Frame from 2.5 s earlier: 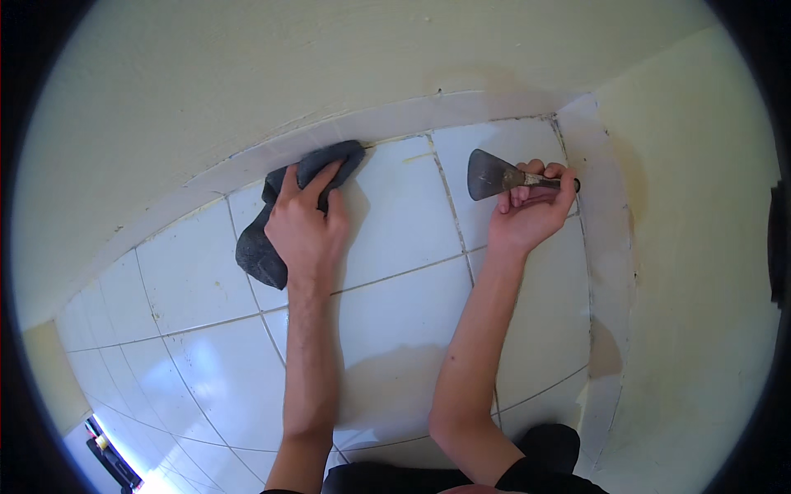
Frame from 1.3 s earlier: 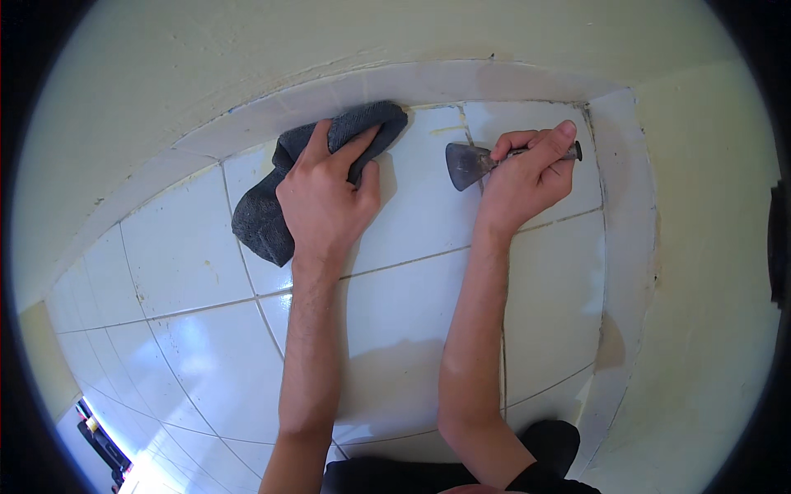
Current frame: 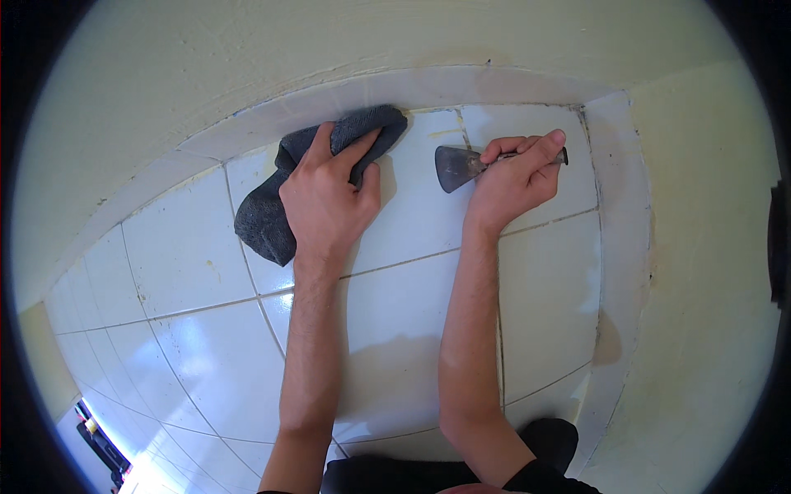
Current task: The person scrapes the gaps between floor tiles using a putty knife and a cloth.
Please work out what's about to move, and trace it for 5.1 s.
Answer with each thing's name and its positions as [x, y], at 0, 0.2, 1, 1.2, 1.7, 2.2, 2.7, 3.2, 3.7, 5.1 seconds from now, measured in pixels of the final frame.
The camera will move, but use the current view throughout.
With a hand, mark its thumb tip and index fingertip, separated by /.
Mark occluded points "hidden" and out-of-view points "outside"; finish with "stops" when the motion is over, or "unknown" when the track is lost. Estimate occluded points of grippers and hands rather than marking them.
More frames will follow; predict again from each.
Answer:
metal putty knife: [486, 163] [483, 162] [493, 161] [493, 161] [485, 159] [475, 159] [480, 160] [473, 157] [465, 156] [475, 167]
right hand: [566, 135]/[512, 156] [564, 133]/[509, 154] [568, 137]/[519, 154] [569, 139]/[520, 155] [555, 125]/[513, 150] [546, 120]/[498, 145] [548, 124]/[505, 143] [542, 117]/[503, 138] [528, 111]/[493, 132] [547, 130]/[502, 146]

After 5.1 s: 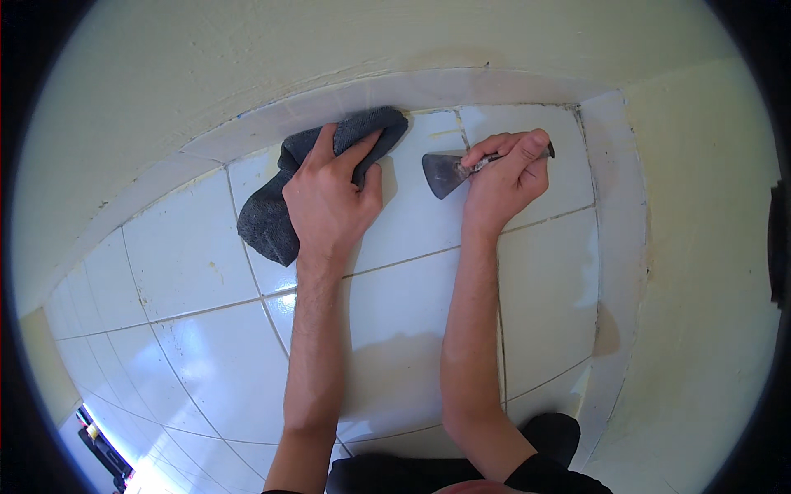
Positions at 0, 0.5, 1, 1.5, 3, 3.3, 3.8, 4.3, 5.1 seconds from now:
metal putty knife: [473, 167] [467, 166] [461, 169] [457, 165] [450, 162] [453, 161] [448, 163] stops
right hand: [543, 130]/[500, 145] [507, 116]/[482, 142] [510, 114]/[486, 143] [494, 109]/[473, 134] [487, 106]/[470, 132] [484, 108]/[467, 131] [480, 111]/[461, 125] [480, 110]/[462, 134] [488, 116]/[464, 140]

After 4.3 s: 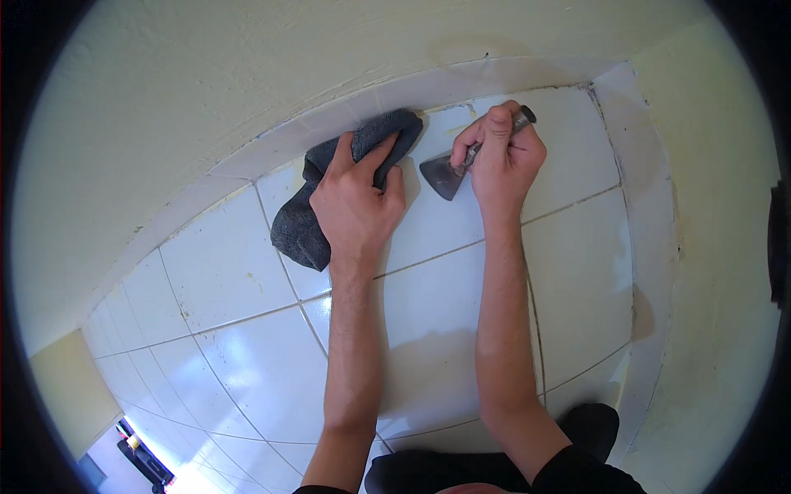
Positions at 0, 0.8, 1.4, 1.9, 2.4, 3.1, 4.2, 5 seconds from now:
dark gray cloth: [324, 182] [323, 180] [323, 182] [324, 183] [324, 180] [323, 182] [419, 225] [382, 210]
metal putty knife: [466, 161] [468, 163] [468, 162] [469, 160] [470, 162] [465, 165] [569, 177] [566, 172]
left hand: [388, 172]/[388, 137] [387, 172]/[388, 137] [390, 171]/[389, 137] [390, 173]/[389, 139] [390, 171]/[389, 137] [391, 169]/[391, 134] [486, 242]/[507, 222] [378, 179]/[386, 141]
right hand: [489, 102]/[476, 127] [497, 106]/[479, 133] [496, 105]/[480, 133] [494, 103]/[478, 134] [495, 101]/[479, 135] [483, 108]/[470, 126] [644, 184]/[604, 188] [636, 174]/[603, 179]

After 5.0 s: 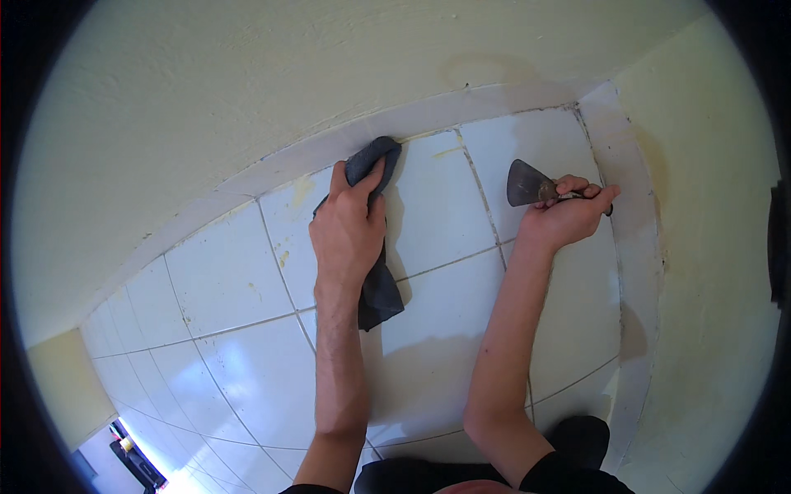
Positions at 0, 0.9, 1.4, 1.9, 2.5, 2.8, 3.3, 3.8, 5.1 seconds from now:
dark gray cloth: [374, 228] [294, 253] [377, 222] [439, 264] [356, 232] [349, 234] stops
metal putty knife: [550, 191] [543, 194] [551, 201] [602, 219] [562, 203] [511, 200] [480, 207] stops
left hand: [371, 200]/[379, 164] [296, 246]/[300, 211] [442, 232]/[455, 202] [499, 303]/[515, 291] [358, 203]/[360, 168] [350, 199]/[352, 167] stops
right hand: [619, 190]/[586, 197] [614, 189]/[584, 192] [629, 195]/[598, 194] [680, 234]/[650, 219] [651, 191]/[607, 175] [593, 149]/[547, 169] [537, 128]/[520, 169] stops

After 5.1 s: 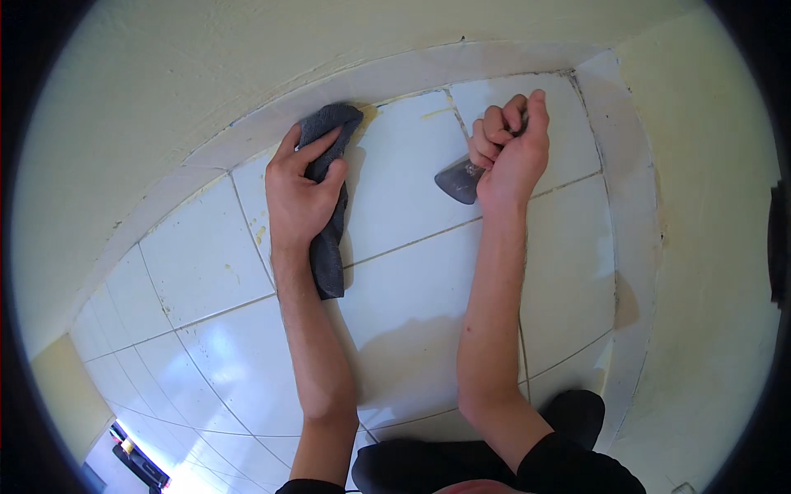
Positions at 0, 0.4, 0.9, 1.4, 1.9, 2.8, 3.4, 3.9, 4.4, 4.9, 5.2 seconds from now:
metal putty knife: [476, 169] [467, 175] [470, 173] [463, 178] [455, 175] [450, 175] [449, 181] [443, 178] [441, 181] [434, 182] [532, 183]
left hand: [333, 161]/[332, 129] [335, 161]/[333, 128] [333, 162]/[333, 128] [334, 162]/[334, 129] [334, 162]/[334, 129] [336, 164]/[335, 129] [334, 162]/[333, 128] [335, 161]/[334, 129] [334, 161]/[333, 129] [335, 163]/[334, 128] [368, 162]/[364, 128]
right hand: [536, 89]/[515, 127] [524, 86]/[505, 127] [519, 85]/[503, 127] [516, 85]/[500, 127] [505, 80]/[488, 125] [508, 82]/[487, 126] [499, 80]/[486, 127] [489, 78]/[475, 124] [490, 77]/[474, 125] [485, 77]/[468, 127] [598, 126]/[577, 153]

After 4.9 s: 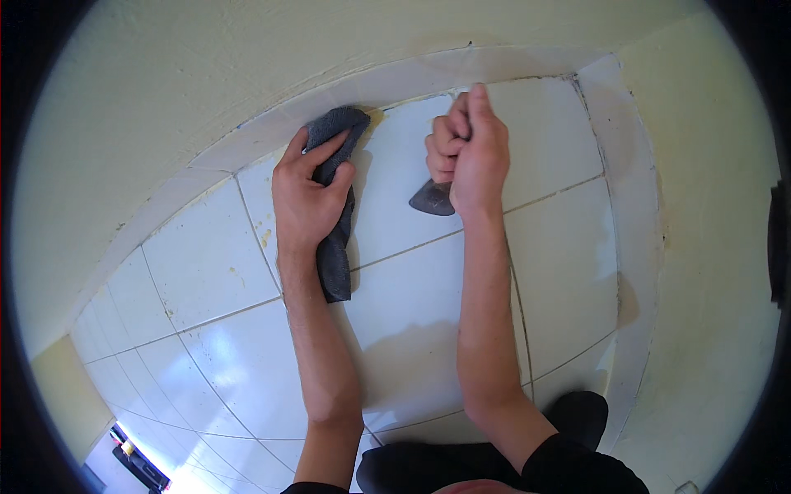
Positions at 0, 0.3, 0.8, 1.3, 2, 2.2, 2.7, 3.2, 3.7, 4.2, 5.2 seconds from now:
dark gray cloth: [336, 206] [347, 201] [448, 228] [334, 196] [348, 196] [346, 196] [347, 197] [361, 193] [345, 194] stops
metal putty knife: [441, 185] [537, 187] [587, 239] [569, 208] [532, 136] [518, 122] [513, 157] [529, 133] [512, 158] [444, 180] [439, 180]
left hand: [342, 166]/[341, 131] [375, 165]/[371, 131] [514, 228]/[524, 207] [365, 164]/[362, 137] [364, 158]/[361, 127] [356, 158]/[354, 128] [360, 159]/[357, 127] [444, 201]/[455, 177] [365, 155]/[362, 126] [359, 157]/[359, 125] [358, 156]/[358, 124]
right hand: [491, 82]/[475, 131] [601, 130]/[580, 156] [673, 180]/[649, 197] [625, 149]/[605, 182] [614, 134]/[569, 129] [592, 117]/[552, 119] [550, 135]/[536, 140] [574, 156]/[547, 132] [538, 189]/[517, 138] [478, 223]/[453, 176] [464, 230]/[450, 182]

